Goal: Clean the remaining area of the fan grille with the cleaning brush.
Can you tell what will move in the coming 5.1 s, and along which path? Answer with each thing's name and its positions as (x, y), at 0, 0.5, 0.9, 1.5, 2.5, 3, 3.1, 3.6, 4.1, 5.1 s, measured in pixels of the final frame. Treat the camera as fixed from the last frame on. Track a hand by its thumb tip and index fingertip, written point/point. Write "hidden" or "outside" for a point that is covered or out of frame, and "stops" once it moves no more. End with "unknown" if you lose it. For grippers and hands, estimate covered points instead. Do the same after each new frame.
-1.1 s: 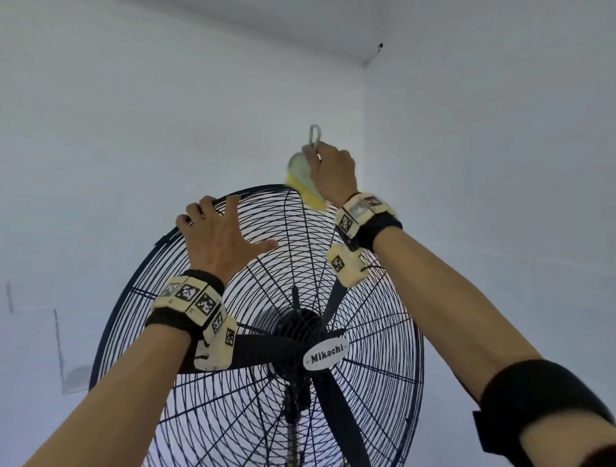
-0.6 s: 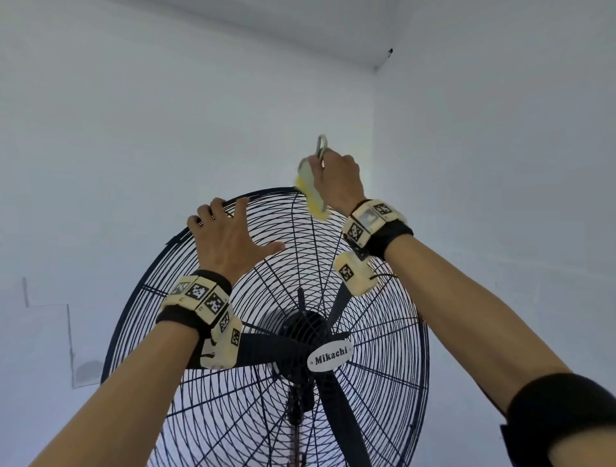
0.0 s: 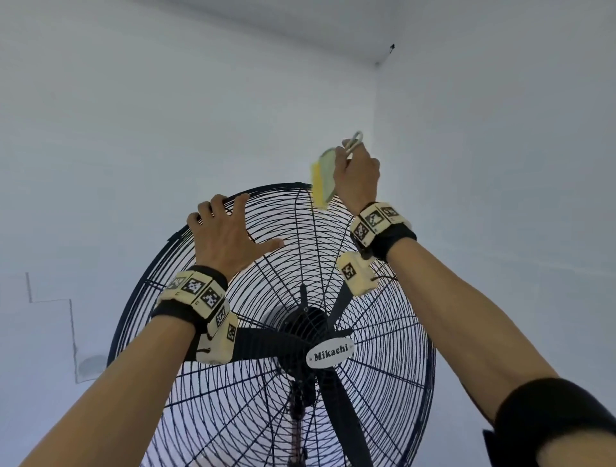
pale green cleaning brush with yellow bristles: (325, 175) (311, 166) (310, 175) (332, 199) (329, 268) (335, 260) (334, 234) (333, 248) (327, 277) (334, 318)
left hand: (284, 238)/(239, 197) (284, 239)/(240, 197) (284, 238)/(240, 196) (289, 237)/(241, 197) (301, 271)/(273, 218) (297, 271)/(260, 219) (298, 272)/(261, 220) (298, 272)/(261, 222) stops
right hand: (342, 146)/(341, 149) (318, 133)/(324, 144) (317, 143)/(323, 150) (345, 172)/(344, 179) (334, 252)/(334, 242) (343, 238)/(337, 228) (344, 222)/(340, 208) (341, 252)/(346, 222) (338, 281)/(339, 254) (347, 312)/(346, 287)

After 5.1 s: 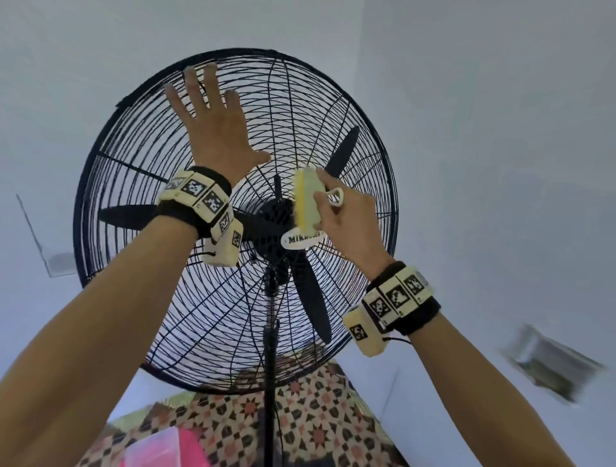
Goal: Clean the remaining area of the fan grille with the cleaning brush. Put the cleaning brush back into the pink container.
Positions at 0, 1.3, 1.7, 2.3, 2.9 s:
pale green cleaning brush with yellow bristles: (308, 199) (321, 216) (312, 220) (201, 354) outside
left hand: (270, 156)/(225, 96) (230, 243)/(195, 194) (227, 244)/(193, 195) (187, 366)/(189, 365) outside
right hand: (321, 193)/(321, 170) (314, 228)/(323, 199) (309, 233)/(320, 203) (213, 367)/(227, 345) outside

